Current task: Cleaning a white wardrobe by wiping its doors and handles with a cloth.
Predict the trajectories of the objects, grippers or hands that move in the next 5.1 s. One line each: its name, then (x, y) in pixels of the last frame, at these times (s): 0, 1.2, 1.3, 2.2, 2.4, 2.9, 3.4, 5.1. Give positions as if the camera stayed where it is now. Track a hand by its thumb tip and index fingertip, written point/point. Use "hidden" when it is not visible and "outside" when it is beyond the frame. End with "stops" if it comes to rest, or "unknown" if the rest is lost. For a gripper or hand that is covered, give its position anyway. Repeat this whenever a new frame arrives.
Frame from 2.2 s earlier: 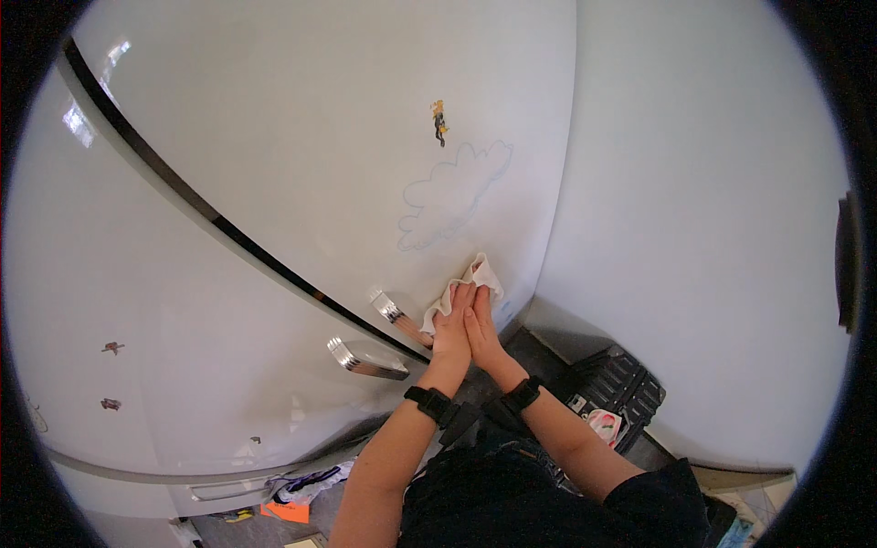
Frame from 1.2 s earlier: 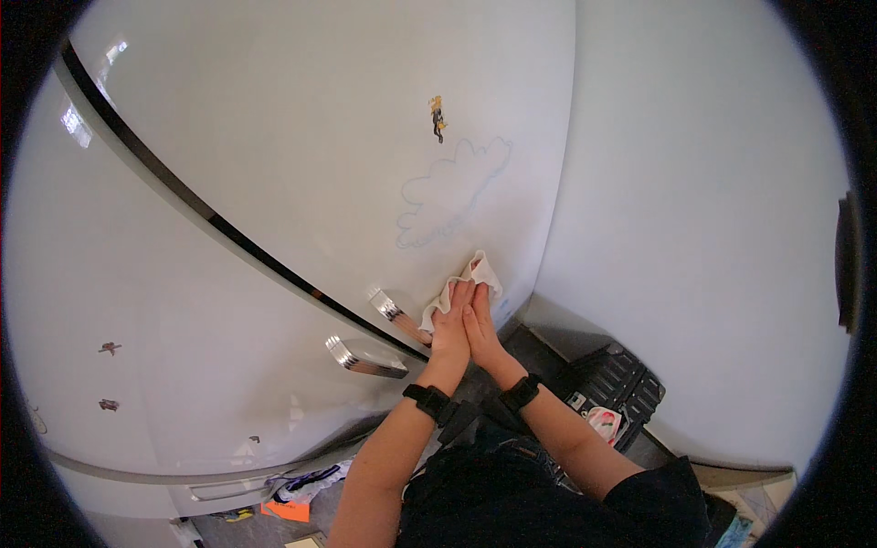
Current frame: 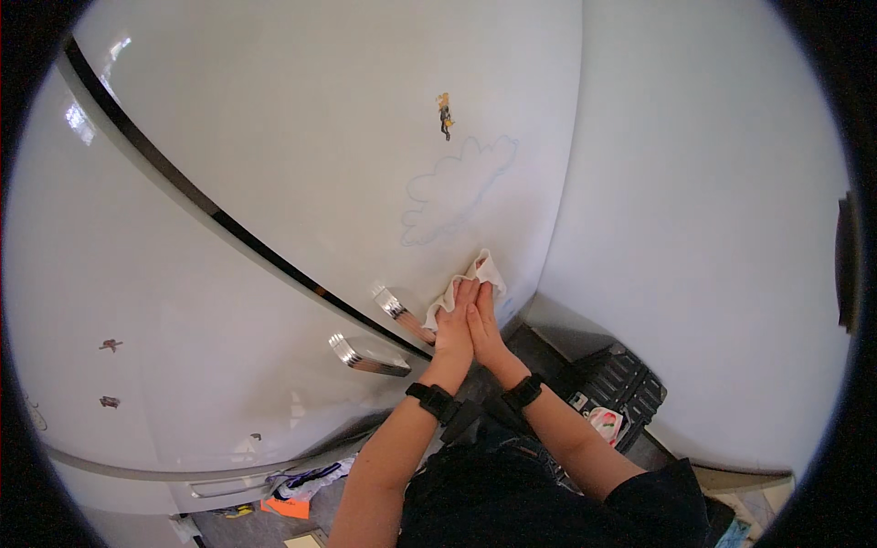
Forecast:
white cleaning cloth: (469, 274) (467, 274) (467, 274) (468, 275) (468, 274) (475, 273) (489, 327) (425, 330)
right hand: (467, 307)/(483, 273) (467, 307)/(481, 275) (468, 308)/(482, 275) (468, 308)/(484, 277) (466, 308)/(481, 277) (497, 287)/(501, 260) (512, 359)/(511, 328) (429, 323)/(424, 314)

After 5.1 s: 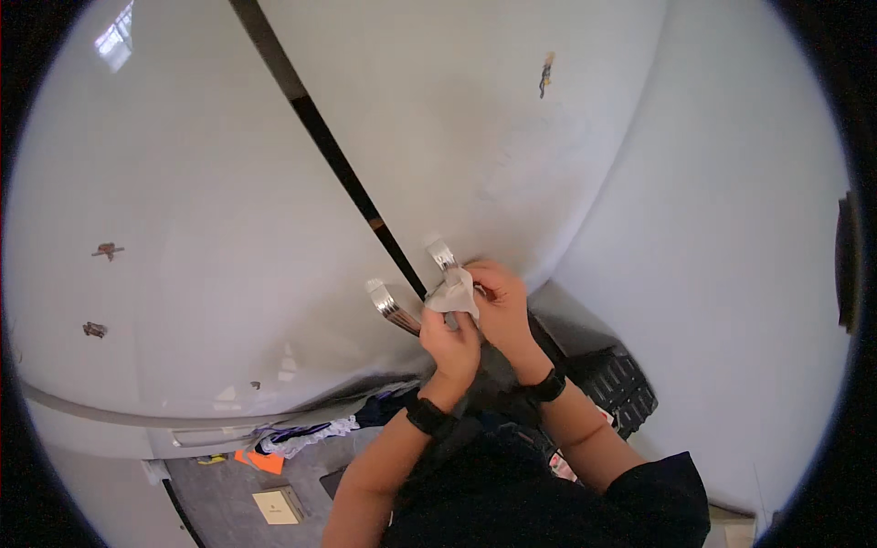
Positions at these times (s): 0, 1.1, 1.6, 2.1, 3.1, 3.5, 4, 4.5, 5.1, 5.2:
white cleaning cloth: (454, 293) (456, 307) (460, 303) (431, 250) (440, 239) (450, 244) (440, 266) (444, 257) (445, 265) (448, 269)
left hand: (457, 304)/(448, 290) (460, 322)/(453, 306) (466, 320)/(457, 301) (474, 294)/(437, 264) (461, 290)/(442, 273) (463, 289)/(440, 273) (469, 298)/(444, 280) (485, 301)/(454, 279) (483, 296)/(454, 271) (481, 297)/(450, 272)
right hand: (461, 286)/(457, 276) (464, 302)/(463, 295) (461, 304)/(465, 291) (441, 246)/(450, 248) (441, 242)/(449, 259) (455, 231)/(448, 247) (444, 274)/(450, 266) (433, 254)/(451, 259) (438, 271)/(450, 261) (441, 272)/(452, 265)

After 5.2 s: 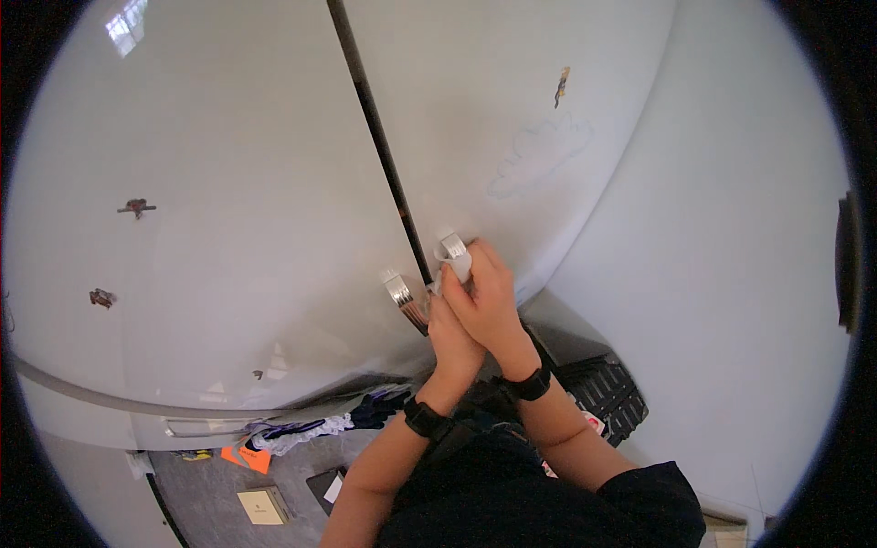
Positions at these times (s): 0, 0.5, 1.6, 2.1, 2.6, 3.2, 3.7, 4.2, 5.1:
white cleaning cloth: (452, 267) (452, 287) (460, 304) (467, 330) (404, 389) (366, 308) (374, 319) (367, 322) (379, 340)
left hand: (482, 297)/(453, 271) (471, 307)/(456, 293) (462, 327)/(457, 316) (474, 351)/(465, 330) (441, 422)/(415, 391) (394, 318)/(359, 293) (399, 328)/(374, 307) (393, 323)/(365, 301) (405, 348)/(385, 325)
right hand: (448, 269)/(459, 263) (456, 286)/(456, 279) (468, 300)/(464, 294) (480, 340)/(482, 327) (424, 434)/(417, 408) (389, 354)/(382, 312) (394, 359)/(387, 320) (389, 356)/(380, 316) (396, 371)/(389, 333)

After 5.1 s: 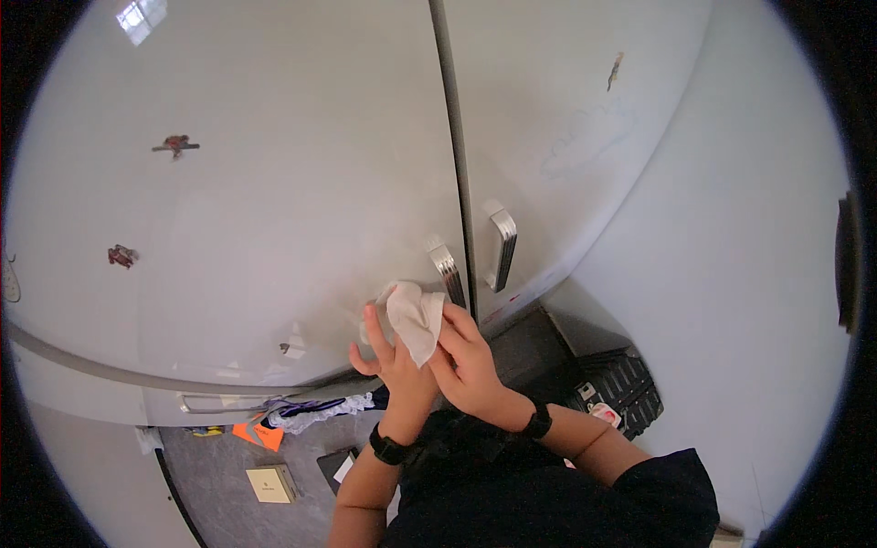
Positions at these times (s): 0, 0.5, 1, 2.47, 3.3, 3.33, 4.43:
white cleaning cloth: (412, 316) (408, 316) (417, 302) (446, 308) (434, 257) (433, 259) (450, 314)
left hand: (437, 326)/(419, 302) (437, 320)/(411, 290) (440, 318)/(422, 291) (492, 343)/(477, 315) (439, 290)/(433, 283) (438, 293)/(434, 286) (448, 316)/(443, 310)
right hand: (430, 349)/(425, 310) (421, 353)/(423, 305) (426, 352)/(430, 298) (473, 337)/(479, 331) (451, 277)/(457, 261) (452, 280)/(457, 264) (460, 317)/(460, 303)

